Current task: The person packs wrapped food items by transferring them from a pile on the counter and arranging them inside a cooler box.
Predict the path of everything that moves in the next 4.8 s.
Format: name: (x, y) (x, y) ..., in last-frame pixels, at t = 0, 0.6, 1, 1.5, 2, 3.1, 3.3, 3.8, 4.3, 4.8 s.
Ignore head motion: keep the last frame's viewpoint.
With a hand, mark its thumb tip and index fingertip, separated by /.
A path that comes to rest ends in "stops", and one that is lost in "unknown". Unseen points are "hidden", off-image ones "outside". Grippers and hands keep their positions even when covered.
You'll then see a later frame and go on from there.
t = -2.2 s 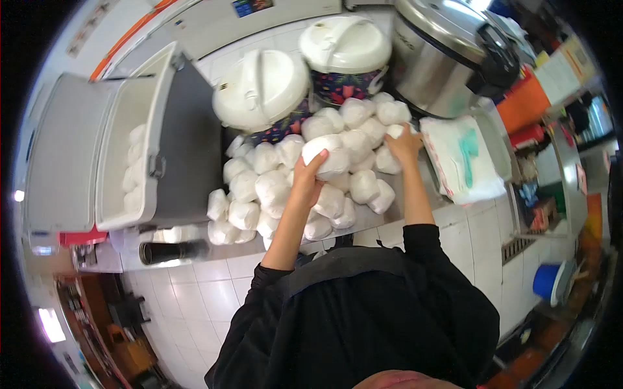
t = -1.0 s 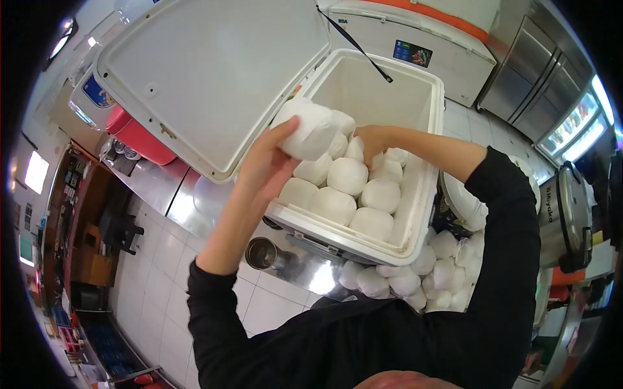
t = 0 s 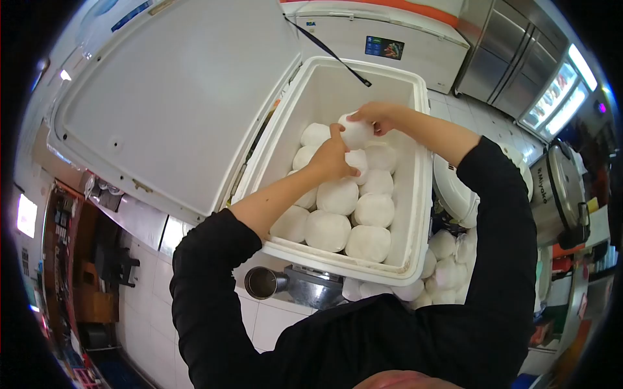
white wrapped rice ball: (354, 130) (357, 143) stops
white wrapped rice ball: (482, 287) (482, 287) (482, 287) (482, 287) (481, 291) (434, 176) (395, 154) (388, 181) (381, 178) hidden
white wrapped rice ball: (486, 297) (486, 297) (486, 297) (486, 297) (487, 296) (522, 223) (442, 110) (380, 145) (388, 151) (388, 151)
left hand: (357, 176)/(341, 131) (349, 177)/(358, 154) (367, 166)/(363, 126) (469, 315)/(468, 303) (477, 295)/(488, 281) (440, 221)/(442, 154) (393, 175)/(391, 133) (384, 195)/(386, 163) (368, 138)/(363, 131) (385, 154)/(391, 135)
right hand: (348, 119)/(351, 121) (346, 132)/(353, 135) (347, 125)/(352, 113) (507, 281)/(509, 269) (478, 304)/(490, 285) (509, 247)/(521, 195) (441, 141)/(435, 91) (396, 157)/(381, 133) (396, 150)/(381, 125) (508, 250)/(512, 230)

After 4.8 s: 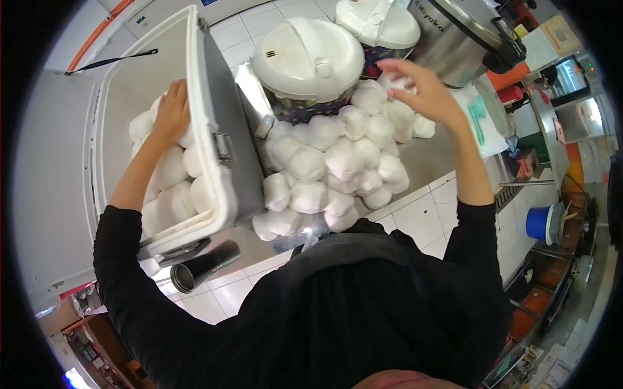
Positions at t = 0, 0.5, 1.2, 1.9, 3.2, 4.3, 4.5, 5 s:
white wrapped rice ball: (365, 153) (383, 131) (394, 174) (196, 301) (142, 181) (136, 184) stops
white wrapped rice ball: hidden (440, 125) (420, 133) (122, 209) (143, 219) stops
white wrapped rice ball: hidden hidden hidden hidden hidden (355, 158) (358, 213) (148, 332)
white wrapped rice ball: hidden hidden hidden hidden hidden (396, 152) (404, 151) (130, 141)
left hand: (189, 97)/(187, 77) (344, 147)/(324, 131) (409, 178)/(401, 158) (201, 337)/(169, 303) (90, 232)/(78, 236) (361, 176)/(344, 139) (381, 229)/(342, 173) (180, 340)/(124, 307)
right hand: (389, 97)/(380, 70) (397, 146)/(386, 117) (422, 144)/(425, 120) (141, 237)/(120, 183) (127, 199)/(130, 167) (402, 172)/(391, 145) (444, 152)/(385, 136) (137, 152)/(114, 142)

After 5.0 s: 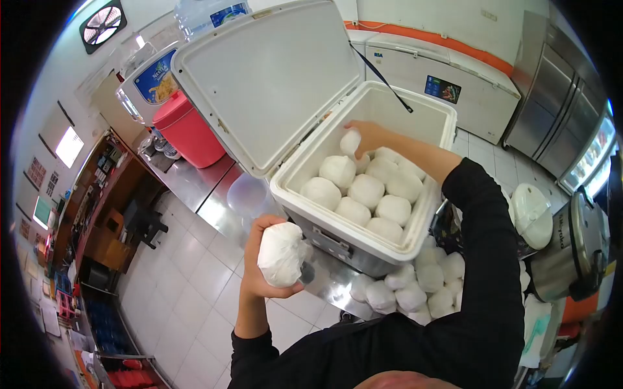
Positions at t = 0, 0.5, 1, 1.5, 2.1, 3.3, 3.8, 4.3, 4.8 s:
white wrapped rice ball: (282, 253) (364, 104) (369, 141) (364, 137) stops
white wrapped rice ball: (350, 142) (351, 150) (357, 156) (352, 149) stops
white wrapped rice ball: (517, 301) (517, 301) (517, 301) (517, 301) (512, 303) (375, 192) (350, 208) stops
white wrapped rice ball: hidden hidden hidden hidden hidden (350, 291) (360, 171) (358, 180) (358, 183)
left hand: (303, 286)/(283, 219) (372, 118)/(357, 99) (376, 147)/(366, 130) (397, 122)/(389, 100) (502, 326)/(504, 310) (345, 305)/(329, 259) (361, 156)/(359, 154) (363, 183)/(354, 173) (352, 206)/(353, 171)
right hand: (360, 158)/(348, 131) (366, 155)/(353, 139) (368, 181)/(350, 166) (494, 301)/(496, 284) (505, 308)/(518, 298) (380, 222)/(375, 181) (373, 221)/(359, 204) (363, 196)/(361, 167) (357, 194)/(363, 177)

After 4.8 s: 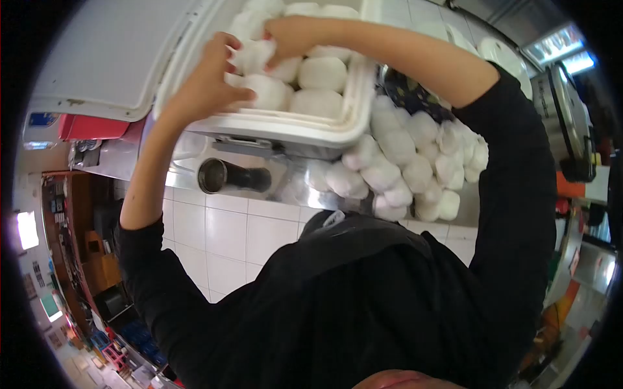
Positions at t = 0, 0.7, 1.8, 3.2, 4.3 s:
white wrapped rice ball: (259, 58) (275, 60) (275, 60) (275, 60) hidden
white wrapped rice ball: (447, 204) (446, 203) outside (306, 27) hidden
white wrapped rice ball: hidden (440, 211) (412, 223) hidden hidden
left hand: (253, 90)/(239, 46) (430, 226)/(441, 219) (425, 253)/(434, 161) outside (232, 372)/(223, 355)
right hand: (262, 72)/(266, 49) (443, 221)/(453, 195) (364, 35)/outside (477, 153)/(474, 122) (280, 255)/(286, 249)

